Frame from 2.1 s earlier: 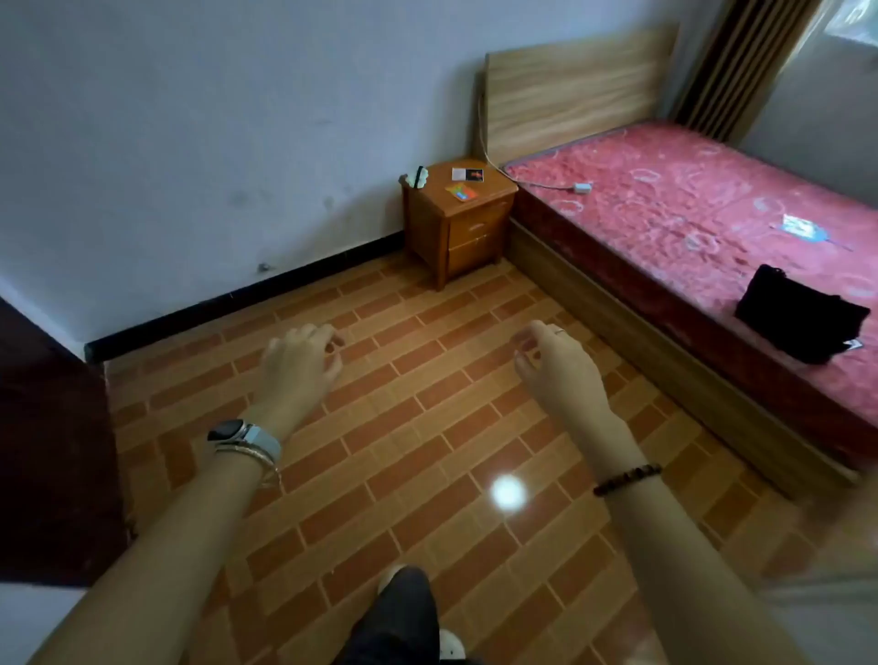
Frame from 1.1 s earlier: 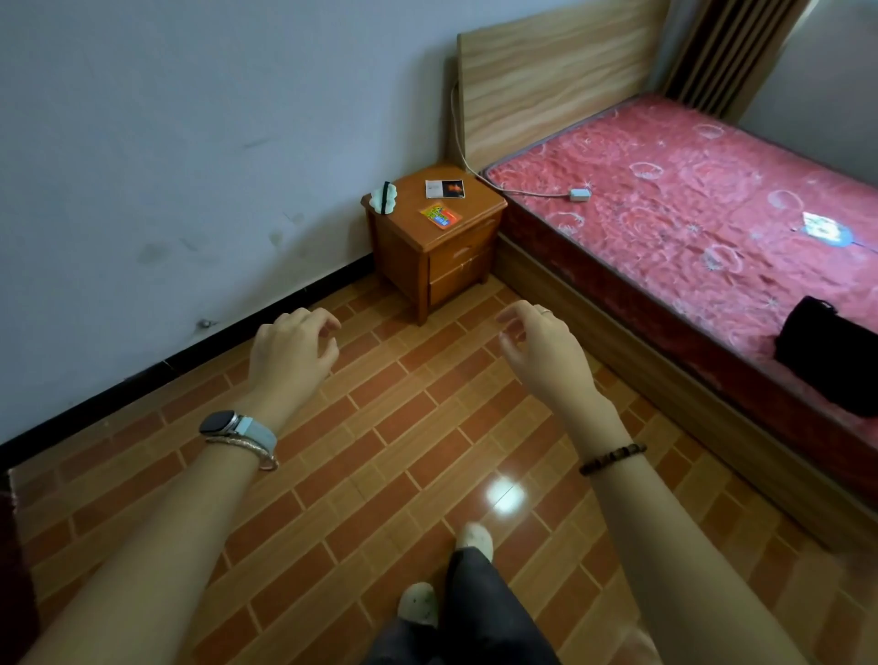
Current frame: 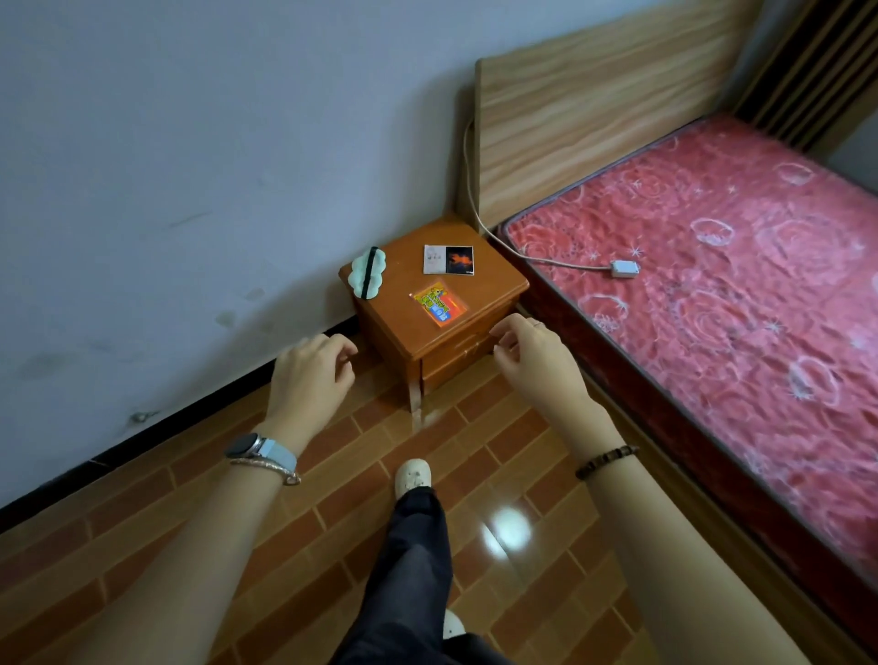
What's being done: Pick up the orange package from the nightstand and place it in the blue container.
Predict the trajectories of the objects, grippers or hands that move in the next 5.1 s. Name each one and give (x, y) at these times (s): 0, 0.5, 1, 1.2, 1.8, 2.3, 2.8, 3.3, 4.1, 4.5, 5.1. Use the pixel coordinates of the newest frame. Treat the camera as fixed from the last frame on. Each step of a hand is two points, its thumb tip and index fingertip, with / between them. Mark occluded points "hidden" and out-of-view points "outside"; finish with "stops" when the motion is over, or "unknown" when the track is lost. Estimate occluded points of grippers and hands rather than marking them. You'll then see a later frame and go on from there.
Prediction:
orange package: (439, 304) (439, 304) (439, 304) (439, 304) (437, 301) (464, 249) (533, 232) (686, 390) outside hidden hidden
left hand: (347, 361)/(351, 352) (384, 267)/(389, 261) (418, 304)/(423, 293) (427, 323)/(428, 307) (431, 329)/(435, 313) (446, 268)/(449, 246) (489, 242)/(512, 223) (608, 359)/(654, 362) outside unknown
right hand: (499, 346)/(496, 333) (480, 243)/(482, 236) (461, 281)/(467, 271) (451, 297)/(462, 285) (443, 299)/(450, 301) (473, 244)/(475, 244) (547, 233)/(548, 232) (699, 400)/(706, 401) outside unknown

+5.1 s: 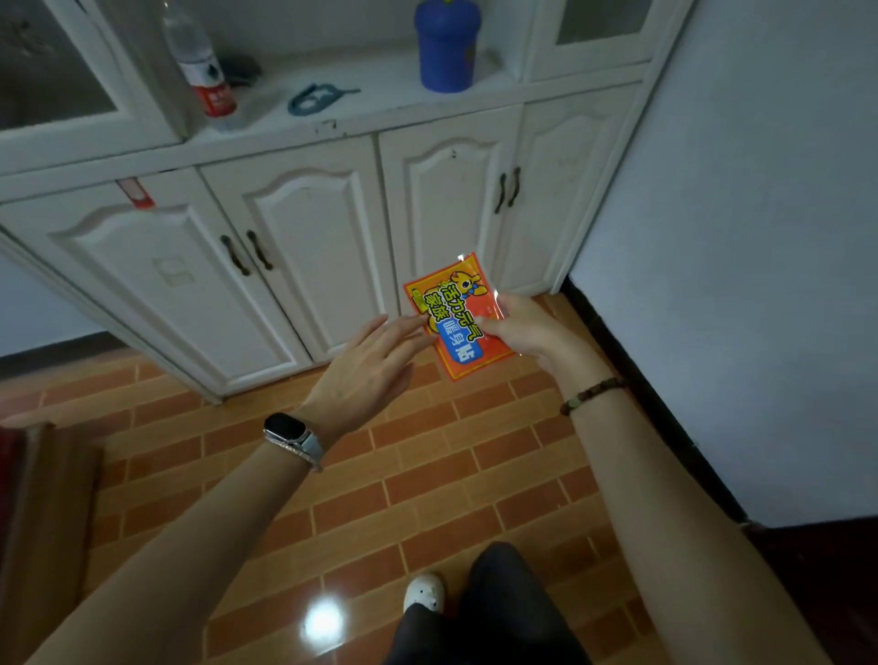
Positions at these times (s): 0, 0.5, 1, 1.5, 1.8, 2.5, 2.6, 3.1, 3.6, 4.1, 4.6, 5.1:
orange package: (460, 317) (476, 205) (422, 136) (366, 93) (357, 89) (345, 80) stops
blue lid with yellow knob: (447, 10) (447, 10) (447, 10) (447, 10) (447, 10) (447, 10) (447, 10) (447, 10) outside (381, 5) (394, 87) (405, 85)
left hand: (408, 362)/(428, 334) (449, 229)/(454, 215) (409, 165)/(409, 146) (357, 123)/(360, 94) (344, 118)/(350, 90) (358, 77)/(355, 74) (373, 61)/(374, 51) (437, 40)/(442, 19) (433, 43)/(438, 17) (363, 92)/(362, 81) (355, 125)/(353, 104) (335, 83)/(328, 83)
right hand: (475, 318)/(469, 312) (487, 198)/(481, 199) (433, 126)/(427, 129) (377, 84)/(372, 86) (370, 83)/(370, 79) (381, 40)/(379, 26) (391, 10)/outside outside outside outside (393, 72)/(390, 69) (377, 63)/(373, 53)

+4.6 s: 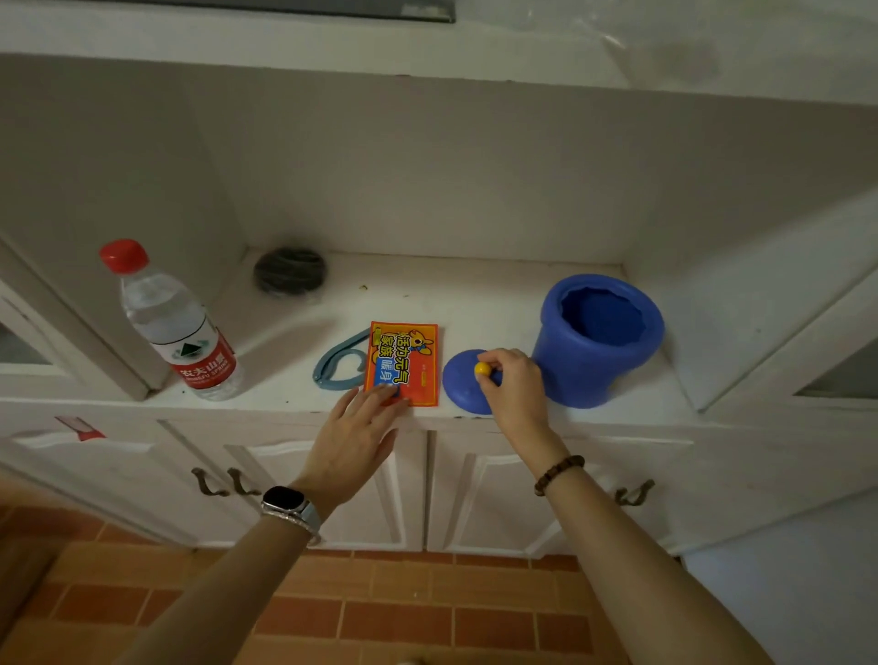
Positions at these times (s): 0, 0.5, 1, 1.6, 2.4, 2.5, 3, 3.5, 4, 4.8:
orange package: (403, 363) (403, 363) (403, 363) (410, 331) (641, 244) (650, 258) (616, 299) (609, 317) stops
blue lid with yellow knob: (477, 380) (498, 380) stops
left hand: (392, 436)/(402, 401) (375, 388)/(373, 369) (368, 367)/(362, 364) (373, 326)/(368, 341) (586, 245)/(588, 241) (599, 255)/(604, 254) (572, 279)/(563, 280) (567, 292)/(557, 297) (528, 318)/(539, 311) (320, 457)/(324, 436)
right hand: (481, 369)/(480, 358) (459, 354)/(460, 334) (427, 351)/(445, 333) (428, 323)/(440, 320) (669, 241)/(680, 238) (680, 258)/(690, 254) (635, 304)/(652, 300) (631, 307)/(640, 309) (651, 311)/(644, 290) (457, 404)/(440, 389)

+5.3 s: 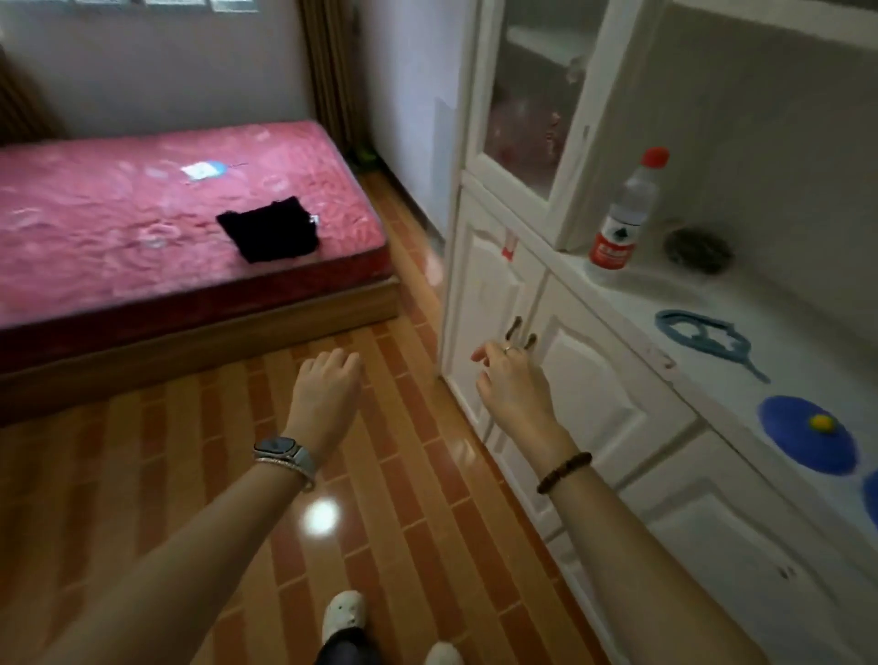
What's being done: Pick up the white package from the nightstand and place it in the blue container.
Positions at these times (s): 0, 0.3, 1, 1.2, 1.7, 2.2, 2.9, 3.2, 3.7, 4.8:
left hand: (348, 384)/(354, 377) (120, 446)/(122, 443) outside outside outside outside outside outside outside outside
right hand: (485, 369)/(477, 357) (279, 373)/(275, 362) outside outside outside outside outside outside outside outside

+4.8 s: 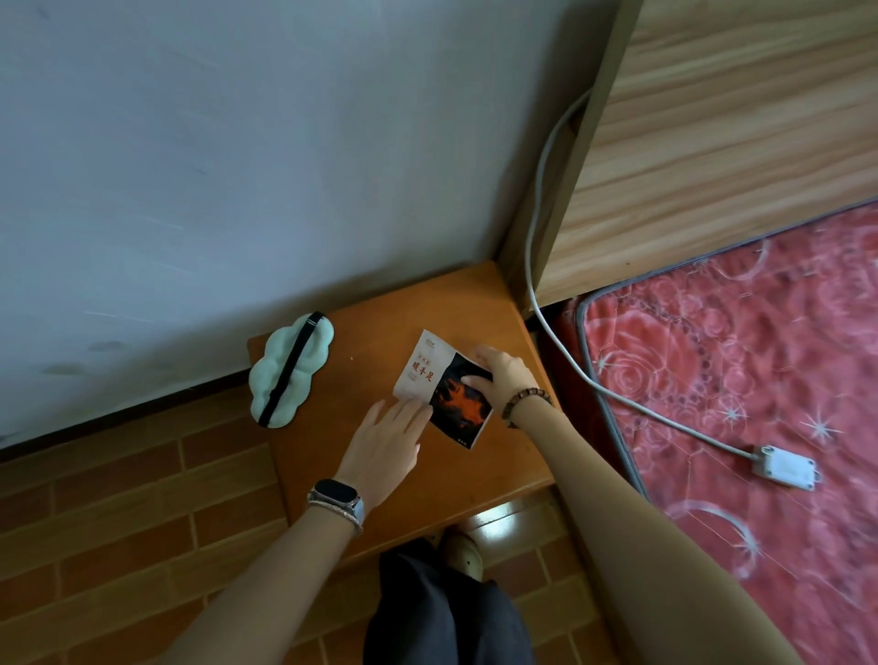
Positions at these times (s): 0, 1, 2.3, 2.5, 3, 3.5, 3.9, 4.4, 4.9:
white and black package: (447, 388) (377, 664) hidden hidden hidden hidden hidden hidden hidden
left hand: (416, 455)/(427, 413) outside/(255, 628) unknown
right hand: (465, 375)/(472, 353) outside unknown

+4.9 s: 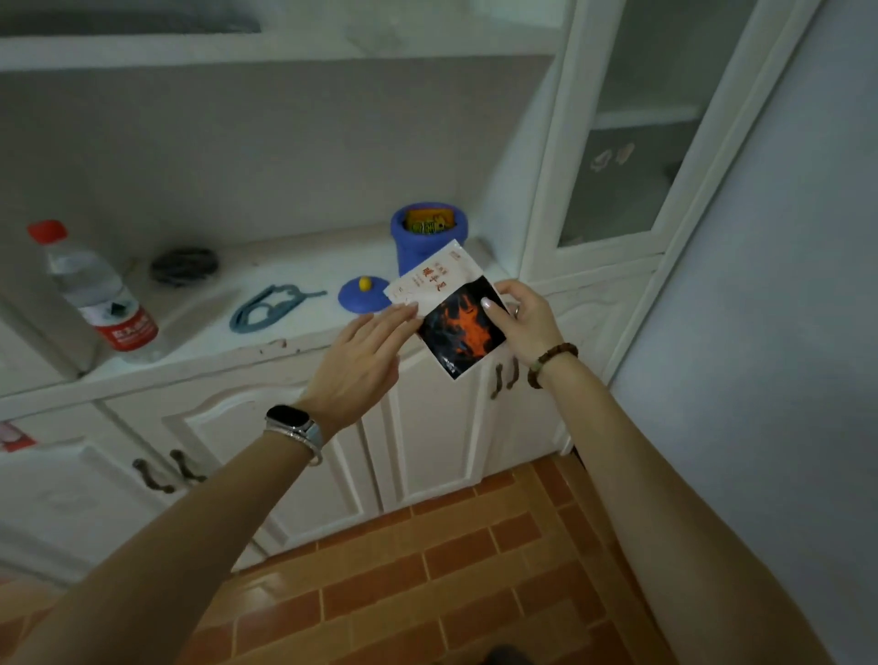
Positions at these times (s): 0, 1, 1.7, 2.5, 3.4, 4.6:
white and black package: (449, 308) (452, 147) (439, 163) (440, 185) (434, 183) (418, 179)
left hand: (389, 362)/(412, 320) (420, 191)/(400, 161) (407, 207)/(399, 192) (407, 202)/(407, 204) (395, 221)/(394, 211) (312, 327)/(312, 320)
right hand: (483, 300)/(483, 297) (461, 178)/(462, 175) (440, 212)/(461, 204) (454, 211)/(454, 204) (445, 203)/(443, 192) (358, 268)/(350, 268)

